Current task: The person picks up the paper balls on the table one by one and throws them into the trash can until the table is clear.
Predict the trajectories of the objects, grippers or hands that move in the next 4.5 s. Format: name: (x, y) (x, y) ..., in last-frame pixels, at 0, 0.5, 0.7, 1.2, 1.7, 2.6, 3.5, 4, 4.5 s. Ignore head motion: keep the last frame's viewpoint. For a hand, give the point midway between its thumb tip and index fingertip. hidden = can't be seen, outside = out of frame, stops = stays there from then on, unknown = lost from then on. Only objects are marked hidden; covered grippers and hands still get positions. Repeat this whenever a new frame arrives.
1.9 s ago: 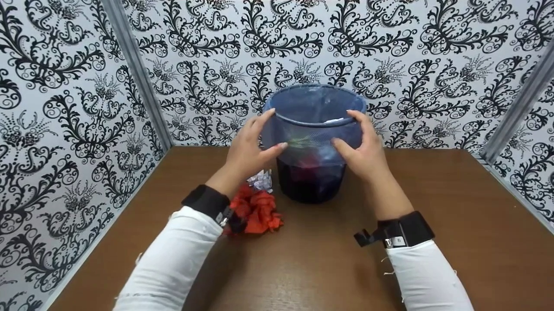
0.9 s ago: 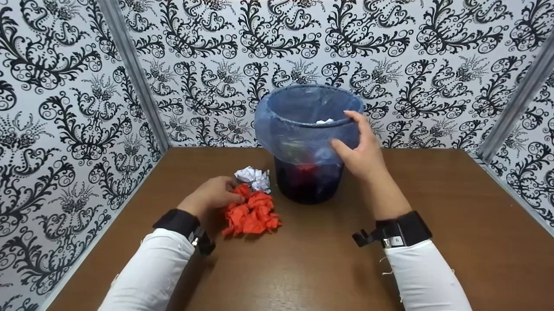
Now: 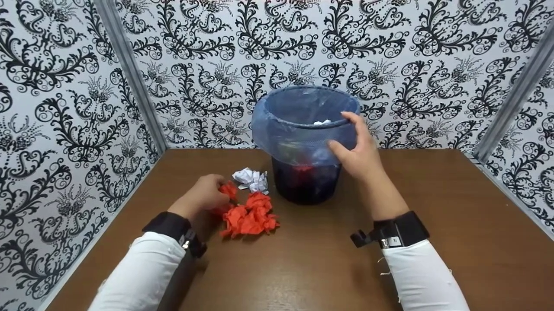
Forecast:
red crumpled paper ball: (225, 194) (217, 156) (224, 132) (254, 69) (291, 74) hidden hidden hidden hidden
left hand: (229, 196) (224, 163) (228, 138) (257, 77) (290, 79) (284, 87) (250, 174) (249, 189) (240, 190)

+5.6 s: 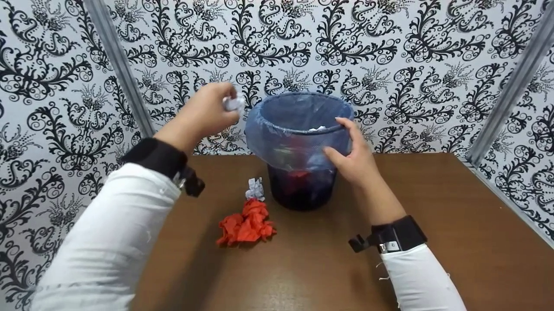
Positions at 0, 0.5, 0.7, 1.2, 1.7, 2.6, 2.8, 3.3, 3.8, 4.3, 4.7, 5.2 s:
white crumpled paper ball: (234, 103) (276, 93) (289, 98) (286, 126) hidden hidden hidden hidden hidden hidden hidden hidden
white crumpled paper ball: (255, 190) (255, 190) (255, 190) (255, 190) (255, 190) (256, 191) (254, 192) (252, 195) (244, 185) (222, 145) (236, 103) (279, 94)
left hand: (240, 113) (281, 100) (292, 104) (293, 109) (251, 127) (258, 191) (256, 195) (252, 196) (245, 188) (228, 151) (242, 112) (285, 102)

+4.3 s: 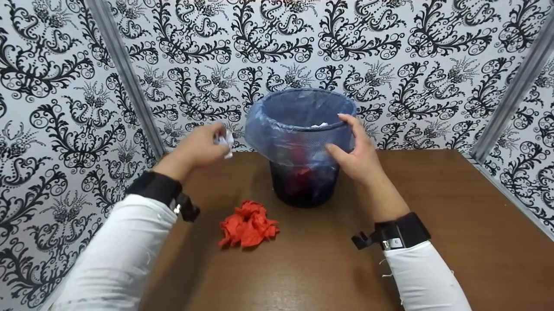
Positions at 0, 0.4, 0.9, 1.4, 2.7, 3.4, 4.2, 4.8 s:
white crumpled paper ball: (224, 142) (237, 100) (281, 91) (293, 94) hidden hidden hidden hidden
red crumpled paper ball: (233, 230) (233, 230) (233, 230) (233, 230) (233, 230) (233, 227) (232, 228) (207, 202)
left hand: (230, 148) (244, 109) (287, 98) (296, 101) (237, 155) (237, 230) (231, 233) (207, 211)

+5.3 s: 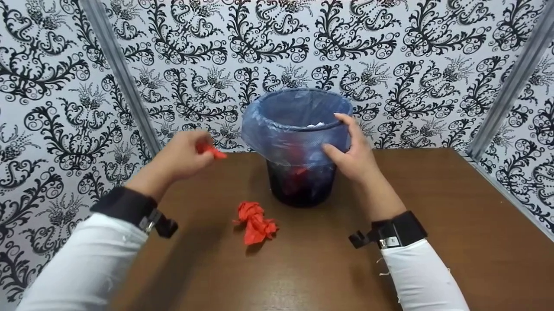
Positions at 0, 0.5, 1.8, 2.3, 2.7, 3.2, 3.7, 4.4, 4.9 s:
red crumpled paper ball: (209, 150) (242, 102) (290, 124) hidden hidden hidden hidden hidden hidden
red crumpled paper ball: (249, 212) (249, 212) (249, 212) (249, 212) (249, 212) (252, 210) (246, 213) (240, 213) (231, 195)
left hand: (214, 158) (247, 110) (287, 108) (257, 131) (249, 193) (253, 217) (244, 220) (240, 221) (235, 201)

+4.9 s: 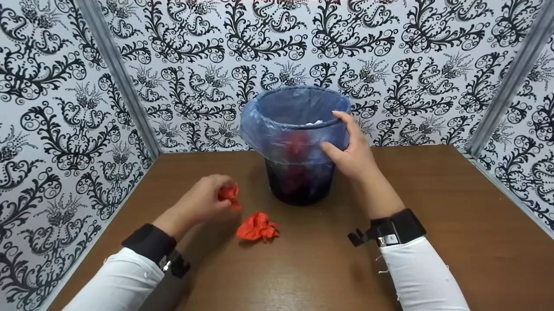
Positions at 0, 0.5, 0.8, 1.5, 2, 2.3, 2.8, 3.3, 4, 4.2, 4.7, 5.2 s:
red crumpled paper ball: (229, 194) (233, 162) (242, 133) (279, 98) (281, 92) (288, 122) stops
left hand: (233, 200) (239, 168) (246, 140) (282, 99) (285, 91) (287, 85) (278, 99) (257, 163) (264, 232) (265, 232) (265, 234) (262, 222)

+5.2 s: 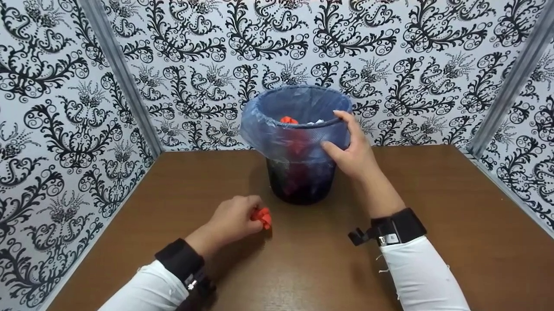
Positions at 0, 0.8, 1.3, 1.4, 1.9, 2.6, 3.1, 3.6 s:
red crumpled paper ball: (261, 217) (241, 134) (280, 89) (288, 88) (305, 96) hidden hidden hidden
left hand: (262, 221) (249, 136) (284, 92) (291, 92) (306, 96) (286, 114) (281, 119) unknown

